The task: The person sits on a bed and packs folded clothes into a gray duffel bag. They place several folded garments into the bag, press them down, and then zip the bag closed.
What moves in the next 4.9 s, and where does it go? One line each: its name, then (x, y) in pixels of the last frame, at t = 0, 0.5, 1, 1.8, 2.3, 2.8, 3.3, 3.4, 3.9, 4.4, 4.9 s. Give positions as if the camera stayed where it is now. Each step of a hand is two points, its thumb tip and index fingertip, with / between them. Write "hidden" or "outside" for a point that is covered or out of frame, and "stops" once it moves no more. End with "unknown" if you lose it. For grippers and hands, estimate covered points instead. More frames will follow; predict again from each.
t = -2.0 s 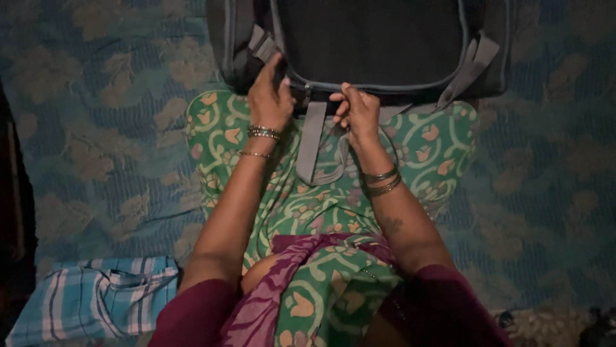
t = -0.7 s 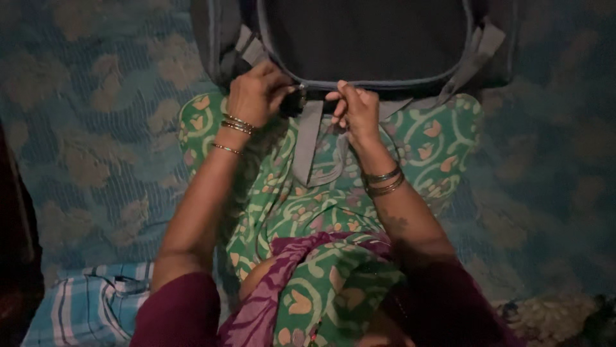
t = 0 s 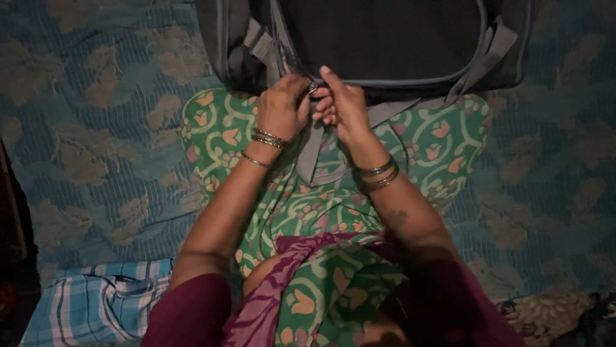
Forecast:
gray duffel bag: (364, 44) (363, 40) (363, 39) (363, 39) (363, 40) (363, 39) (365, 40) (364, 39) (365, 38) (361, 33) (359, 32)
left hand: (306, 97)/(307, 83) (301, 90)/(302, 83) (295, 86)/(289, 85) (302, 86)/(289, 82) (295, 81)/(287, 75) (300, 82)/(288, 73) (287, 74)/(285, 69) (283, 74)/(281, 68) (268, 62)/(268, 48) (273, 59)/(274, 50) (275, 65)/(275, 57)
right hand: (325, 70)/(318, 93) (324, 75)/(316, 89) (324, 77)/(315, 91) (325, 76)/(315, 90) (326, 79)/(315, 92) (324, 78)/(314, 92) (325, 78)/(315, 91) (325, 78)/(315, 92) (325, 79)/(314, 93) (307, 80)/(310, 80) (286, 71)/(290, 56)

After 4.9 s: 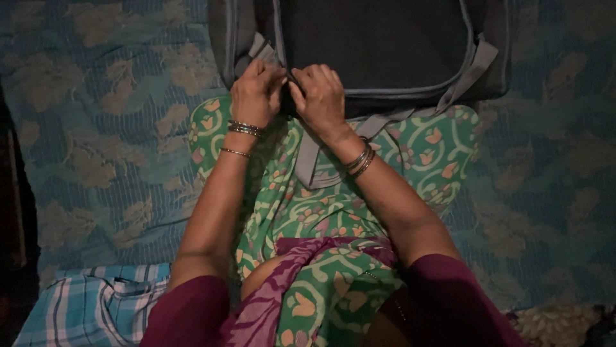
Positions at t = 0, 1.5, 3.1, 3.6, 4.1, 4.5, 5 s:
gray duffel bag: (361, 50) (364, 46) (366, 35) (365, 35) (367, 31) (365, 35) (369, 37)
left hand: (281, 79)/(281, 71) (267, 9)/outside unknown
right hand: (291, 84)/(295, 70) (299, 83)/(303, 81) (300, 85)/(305, 84) stops

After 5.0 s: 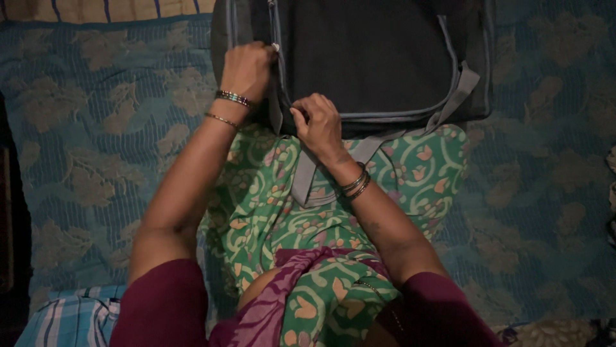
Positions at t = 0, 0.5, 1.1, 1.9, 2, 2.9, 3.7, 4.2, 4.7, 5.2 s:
left hand: (266, 55)/(271, 55) (275, 99)/(278, 90) (289, 116)/(285, 111) (292, 92)/(283, 99) (290, 91)/(282, 95) (315, 98)/(299, 109) (314, 103)/(304, 115) (315, 104)/(313, 121) (319, 110)/(314, 122) (307, 102)/(314, 119)
right hand: (294, 109)/(298, 107) (293, 110)/(297, 105) (287, 96)/(286, 114) (300, 112)/(308, 122) (302, 116)/(311, 123) (313, 119)/(322, 128) (318, 116)/(328, 125) (321, 119)/(331, 129) (328, 120)/(339, 131) (325, 107)/(327, 121)

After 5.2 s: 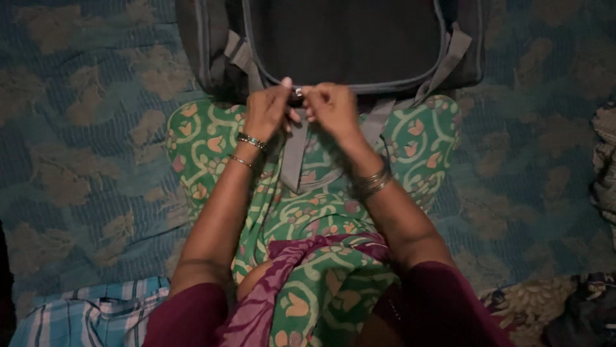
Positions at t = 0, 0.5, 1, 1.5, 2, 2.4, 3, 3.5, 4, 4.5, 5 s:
left hand: (286, 84)/(294, 101) (296, 90)/(294, 102) (297, 80)/(291, 108) (296, 82)/(293, 101) (299, 82)/(299, 100) (318, 84)/(316, 100) (308, 79)/(308, 96) (337, 75)/(336, 106) (340, 80)/(340, 102) (340, 82)/(341, 107) (391, 68)/(382, 97)
right hand: (305, 88)/(308, 103) (305, 108)/(306, 108) (307, 100)/(312, 108) (315, 102)/(322, 111) (342, 102)/(350, 107) (348, 99)/(354, 110) (350, 94)/(359, 108) (352, 97)/(361, 108) (384, 97)/(395, 110) (423, 92)/(432, 105) (427, 97)/(436, 114)

